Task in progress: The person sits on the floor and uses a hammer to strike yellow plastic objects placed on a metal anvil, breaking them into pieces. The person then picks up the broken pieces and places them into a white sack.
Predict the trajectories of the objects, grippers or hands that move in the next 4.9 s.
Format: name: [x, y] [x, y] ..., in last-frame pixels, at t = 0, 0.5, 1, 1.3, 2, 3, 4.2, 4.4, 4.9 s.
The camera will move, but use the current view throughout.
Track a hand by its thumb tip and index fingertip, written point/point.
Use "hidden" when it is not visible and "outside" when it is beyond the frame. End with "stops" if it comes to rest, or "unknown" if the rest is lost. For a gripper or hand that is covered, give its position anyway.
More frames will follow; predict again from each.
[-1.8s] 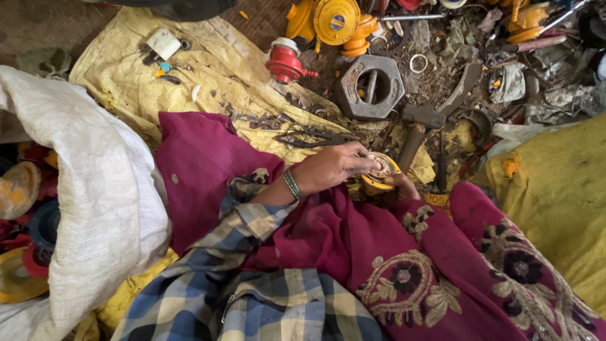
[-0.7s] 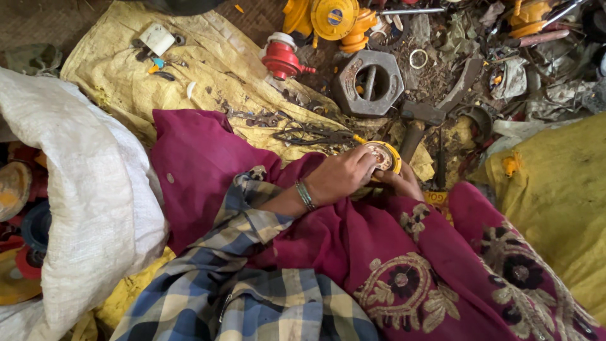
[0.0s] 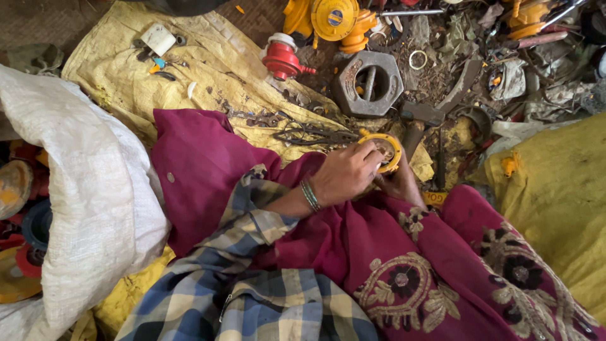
pale yellow regulator housing: [382, 152] [375, 150] [374, 151] [371, 149] [400, 148] [335, 118] outside outside outside
round brownish regulator diaphragm: [382, 151] [374, 147] [369, 149] [366, 148] hidden [364, 174] stops
left hand: [375, 168]/[378, 156] [367, 159]/[369, 146] [361, 164]/[367, 150] [363, 162]/[355, 153] [367, 184]/[360, 172] [315, 122]/[328, 123] [27, 137]/[15, 73] [127, 75]/[134, 33] [339, 131]/[339, 122]
right hand: [372, 173]/[388, 141] [368, 171]/[385, 139] [366, 171]/[382, 141] [364, 169]/[385, 136] [396, 161]/[398, 141] [401, 165]/[388, 144] [390, 124]/[388, 111] [397, 139]/[395, 125] [391, 173]/[389, 160]

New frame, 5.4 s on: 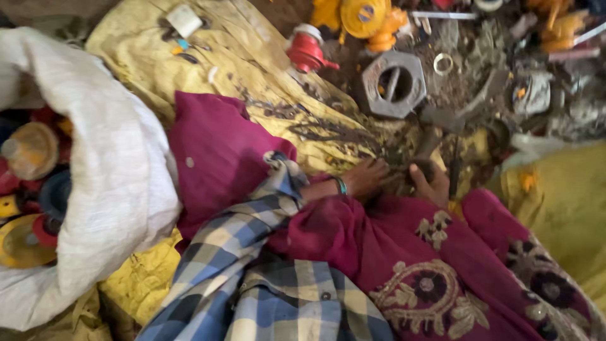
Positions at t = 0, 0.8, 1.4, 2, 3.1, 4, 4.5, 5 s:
red regulator with white cap: [307, 50] [307, 50] [307, 50] [307, 50] [307, 50] [312, 44] [288, 10] [288, 16]
left hand: [387, 189]/[403, 177] outside [279, 54]/[276, 48] [280, 76]/[280, 79] [278, 82]/[275, 81] [333, 60]/[306, 18] [304, 37]/outside [335, 52]/[331, 4]
right hand: [414, 168]/[414, 163] [409, 150]/[406, 143] [410, 162]/[407, 157] [407, 164]/[403, 157] [414, 157]/[415, 151] [403, 167]/[401, 162] [419, 201]/[417, 194] [400, 195]/[399, 188]

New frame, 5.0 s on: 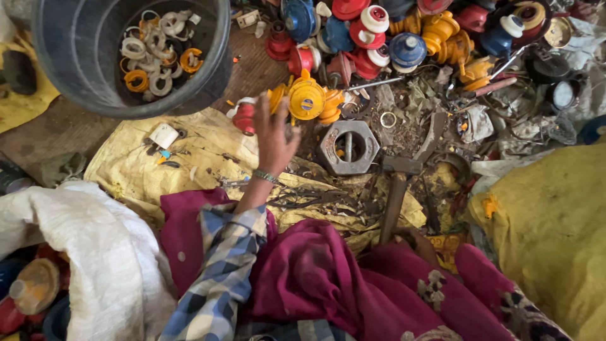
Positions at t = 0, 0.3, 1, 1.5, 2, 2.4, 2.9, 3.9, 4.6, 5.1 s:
yellow regulator with blue label: [306, 99] [309, 90] [329, 42] [329, 48] stops
orange-yellow regulator: [456, 47] [456, 47] [456, 47] [456, 47] [456, 47] [456, 47] [456, 47] [353, 168] [326, 153] [327, 155]
left hand: [298, 128]/[282, 96] [310, 116]/[321, 79] [317, 19]/outside [308, 121]/[304, 106] [291, 114]/[285, 96] [291, 120]/[287, 104] [288, 124]/[284, 109] [348, 171]/[355, 161] [335, 177]/[312, 134] [339, 177]/[315, 137]
right hand: [396, 237]/[393, 230] [395, 239]/[392, 232] [394, 245]/[390, 235] [401, 247]/[399, 239] [501, 190]/[496, 182] [523, 84]/[526, 82] [470, 84]/[481, 82] [382, 191]/[379, 191] [391, 222]/[405, 211] [396, 210]/[417, 200]

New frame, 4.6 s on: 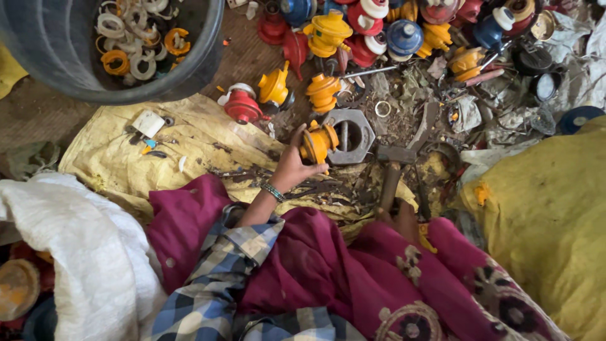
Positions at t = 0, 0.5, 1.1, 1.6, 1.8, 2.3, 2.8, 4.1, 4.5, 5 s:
hammer with wooden handle: [392, 176] [395, 175] [412, 164] [360, 160] [424, 144] [370, 145] [411, 155] [518, 165] [383, 147] [360, 150]
left hand: [326, 166]/[304, 123] [331, 167]/[307, 126] [331, 168]/[305, 132] [335, 166]/[307, 129] [335, 166]/[307, 130] [337, 160]/[311, 124] [336, 161]/[307, 126] [332, 166]/[305, 131] [335, 165]/[308, 129] [336, 168]/[310, 137]
right hand: [379, 211]/[392, 200] [384, 198]/[403, 189] [399, 188]/[415, 174] [367, 187]/[380, 169] [398, 172]/[415, 153] [371, 172]/[387, 148] [386, 162]/[400, 144] [446, 181]/[451, 171] [380, 173]/[398, 151] [375, 169]/[386, 154]

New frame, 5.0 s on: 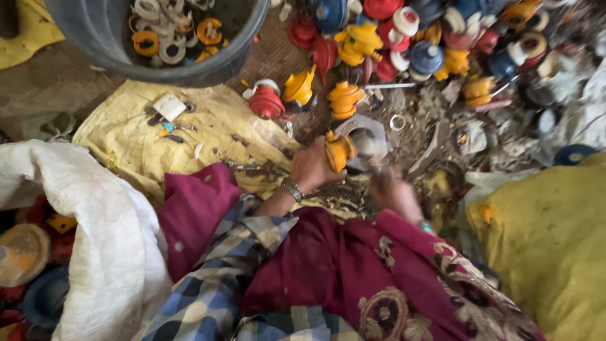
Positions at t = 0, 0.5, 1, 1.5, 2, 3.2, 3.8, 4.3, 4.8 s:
orange-yellow regulator: [339, 152] [340, 152] [338, 151] [318, 144] [332, 155] [334, 149] stops
hammer with wooden handle: [373, 159] [558, 205] [491, 159] [380, 161] [389, 174] [416, 169] [390, 158] [374, 156] [549, 183]
left hand: [344, 175]/[322, 143] [343, 175]/[322, 143] [342, 175]/[320, 143] [330, 168]/[307, 136] [332, 151]/[323, 139] [340, 173]/[321, 130] [341, 166]/[316, 125] [342, 169]/[316, 129] [343, 170]/[317, 130]
right hand: [381, 181]/[394, 168] [480, 198]/[478, 179] [440, 184]/[448, 175] [381, 183]/[392, 174] [384, 198]/[389, 182] [405, 195]/[404, 190] [382, 181]/[392, 169] [377, 176]/[389, 167] [476, 188]/[480, 164]

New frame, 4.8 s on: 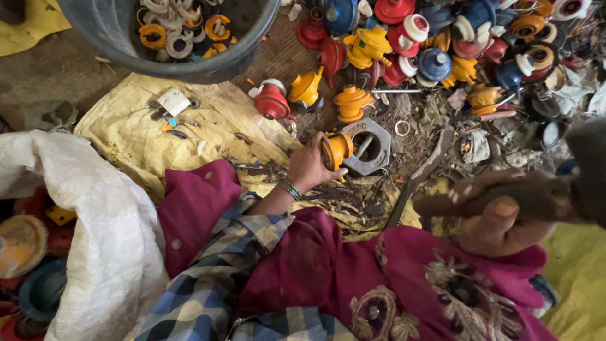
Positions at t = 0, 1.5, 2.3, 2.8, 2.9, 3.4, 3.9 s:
orange-yellow regulator: [336, 150] [340, 150] [347, 145] [351, 141] [350, 141] [348, 144] [329, 137]
hammer with wooden handle: [554, 197] [548, 202] [569, 210] [553, 191] [451, 159] [565, 200] [426, 161]
left hand: [344, 173]/[320, 132] [348, 174]/[324, 131] [354, 168]/[330, 126] [357, 164]/[334, 121] [358, 164]/[336, 121] [354, 167]/[332, 125] [343, 155]/[312, 118]
right hand: [480, 199]/[485, 175] [436, 192]/[450, 169] [540, 233]/[576, 201] [475, 202]/[508, 179] [414, 169]/[437, 155] [523, 212]/[519, 197] [416, 179]/[417, 176]

